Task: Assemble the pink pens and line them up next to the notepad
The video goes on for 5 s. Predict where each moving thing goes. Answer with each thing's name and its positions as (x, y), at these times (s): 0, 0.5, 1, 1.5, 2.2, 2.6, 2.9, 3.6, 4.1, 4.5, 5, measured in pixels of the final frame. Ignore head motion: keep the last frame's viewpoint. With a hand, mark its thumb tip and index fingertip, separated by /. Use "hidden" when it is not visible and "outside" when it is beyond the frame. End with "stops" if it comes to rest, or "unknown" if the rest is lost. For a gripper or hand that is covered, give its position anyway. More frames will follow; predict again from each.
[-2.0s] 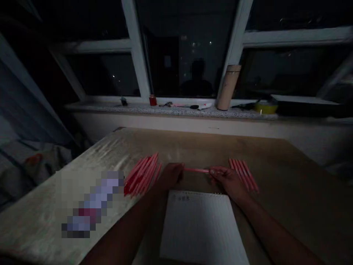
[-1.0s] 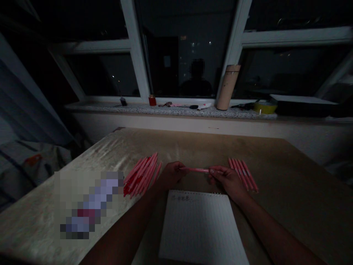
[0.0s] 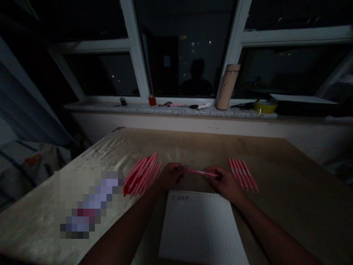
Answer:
pink pen front barrel: (190, 170) (188, 168) (188, 167) (188, 167) (184, 163) (181, 161) (179, 160) (182, 166) (182, 165) (183, 165) hidden
left hand: (187, 166)/(183, 177) (189, 169)/(187, 171) (189, 168)/(187, 169) (189, 168)/(187, 169) (185, 166)/(184, 166) (182, 162)/(180, 164) (180, 161)/(178, 163) (184, 169)/(183, 167) (182, 167)/(184, 165) (182, 168)/(183, 163) (191, 175)/(192, 169)
right hand: (207, 176)/(206, 175) (205, 180)/(200, 176) (205, 180)/(200, 176) (205, 181)/(197, 172) stops

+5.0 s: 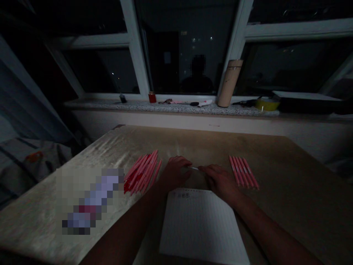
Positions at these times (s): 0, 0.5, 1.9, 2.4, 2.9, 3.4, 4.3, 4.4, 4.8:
white pen refill: (195, 169) (194, 169) (193, 176) stops
left hand: (192, 172)/(192, 167) (190, 169)/(191, 168) (179, 175)/(179, 176) (186, 169)/(190, 166) (185, 176)/(187, 179) (183, 176)/(187, 176) (183, 175)/(187, 173) (183, 175)/(187, 173) (183, 175)/(188, 171)

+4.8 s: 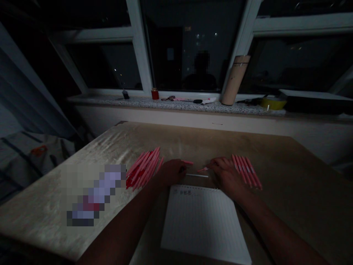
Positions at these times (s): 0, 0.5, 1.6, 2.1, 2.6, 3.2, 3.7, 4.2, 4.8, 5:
left hand: (185, 172)/(190, 168) (185, 172)/(190, 169) (182, 162)/(184, 163) (182, 162)/(184, 162) (194, 165)/(193, 166) (200, 170)/(197, 171) (191, 176)/(188, 156) (191, 181)/(188, 158) (188, 181)/(184, 158) (188, 181)/(184, 158)
right hand: (217, 175)/(206, 168) (219, 174)/(207, 168) (215, 166)/(209, 166) (216, 167)/(209, 164) (209, 170)/(204, 169) (207, 171)/(205, 171) (210, 169)/(214, 155) (206, 176)/(211, 157) (206, 179)/(211, 161) (206, 179)/(211, 161)

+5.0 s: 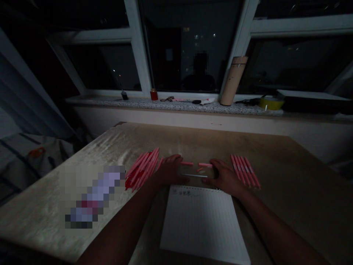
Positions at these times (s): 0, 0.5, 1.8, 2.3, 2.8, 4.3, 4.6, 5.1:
left hand: (187, 181)/(183, 159) (190, 177)/(188, 158) (198, 170)/(198, 169) (192, 169)/(193, 168) (194, 170)/(194, 171) (199, 172)/(199, 171) stops
right hand: (205, 179)/(210, 161) (205, 178)/(208, 160) (206, 172)/(202, 171) (207, 170)/(205, 172) (207, 171)/(203, 171) (206, 171)/(201, 169) stops

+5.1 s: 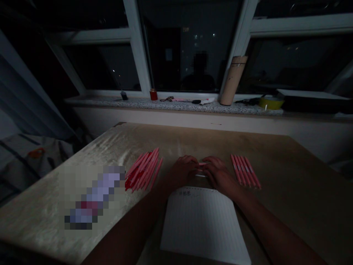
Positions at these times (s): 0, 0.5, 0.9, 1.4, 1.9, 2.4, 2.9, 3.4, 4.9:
white pen refill: (199, 175) (199, 175) (199, 175) (199, 175) (199, 175) (199, 175) (199, 175) (197, 176) (195, 166)
left hand: (199, 172)/(201, 170) (199, 173)/(202, 171) (195, 167)/(195, 167) (193, 164)/(191, 165) (194, 166)/(194, 166) (194, 165)/(195, 165) (194, 164)/(197, 158) (192, 168)/(192, 168) (191, 166)/(190, 166)
right hand: (206, 171)/(201, 168) (205, 172)/(200, 169) (210, 167)/(206, 164) (209, 168)/(205, 166) (209, 168)/(204, 166) (208, 168)/(204, 167) (207, 169)/(203, 165) (210, 167)/(204, 160) (212, 172)/(204, 167)

